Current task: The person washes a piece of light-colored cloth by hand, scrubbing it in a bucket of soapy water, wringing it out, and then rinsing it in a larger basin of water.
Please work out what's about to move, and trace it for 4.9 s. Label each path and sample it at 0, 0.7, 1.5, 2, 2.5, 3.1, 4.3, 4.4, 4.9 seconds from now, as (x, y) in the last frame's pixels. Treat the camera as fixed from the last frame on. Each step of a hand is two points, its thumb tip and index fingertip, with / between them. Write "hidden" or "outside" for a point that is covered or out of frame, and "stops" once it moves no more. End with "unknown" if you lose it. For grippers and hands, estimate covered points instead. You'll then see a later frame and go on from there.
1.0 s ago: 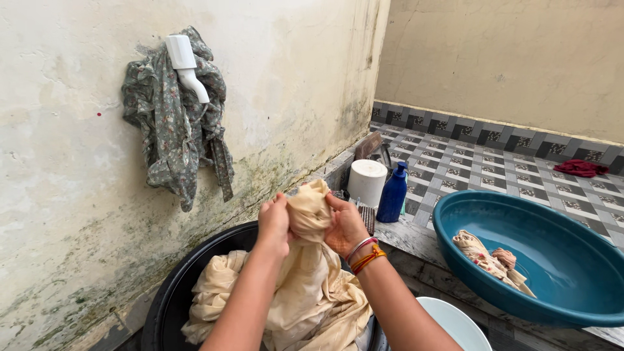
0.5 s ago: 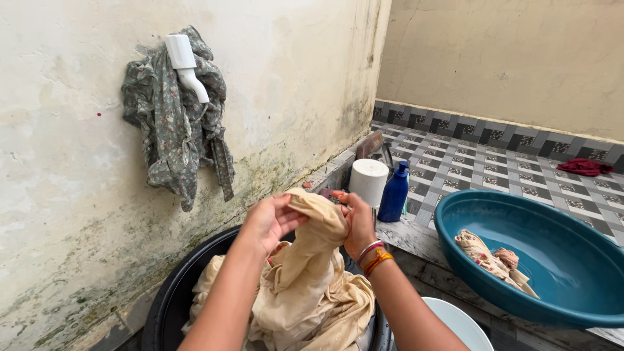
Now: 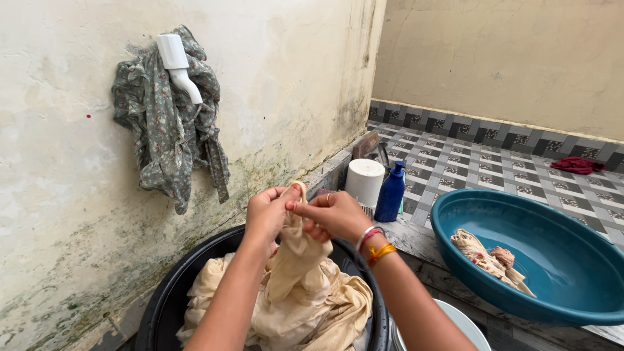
cream-colored cloth: (297, 283) (298, 281) (286, 279) (281, 275) (291, 294) (302, 294) stops
left hand: (296, 188)/(298, 196) (293, 189)/(290, 204) (228, 191)/(236, 199) (218, 193)/(228, 203) (256, 245)/(255, 251) (277, 233)/(278, 239) (305, 222)/(302, 228) (297, 225)/(298, 231) (315, 220)/(313, 222)
right hand: (300, 205)/(306, 218) (340, 187)/(329, 187) (312, 239)/(324, 232) (317, 243)/(316, 202) (349, 243)/(335, 233) (341, 257)/(341, 235) (325, 225)/(318, 226) (332, 218)/(325, 218) (329, 205)/(324, 207)

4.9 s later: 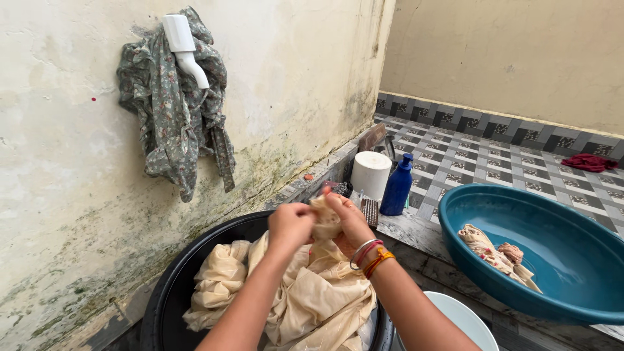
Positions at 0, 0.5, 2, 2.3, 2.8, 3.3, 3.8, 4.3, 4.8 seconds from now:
left hand: (317, 211)/(314, 214) (311, 203)/(312, 196) (329, 240)/(334, 227) (316, 209)/(318, 213) (278, 199)/(277, 198) (295, 217)/(298, 209) (298, 204)/(304, 206) (292, 200)/(299, 205) (273, 209)/(273, 196)
right hand: (331, 197)/(325, 199) (342, 227)/(342, 216) (350, 211)/(338, 190) (338, 214)/(326, 185) (324, 237)/(325, 204) (335, 193)/(323, 195) (327, 197)/(318, 199) (332, 191)/(335, 187) (350, 186)/(347, 190)

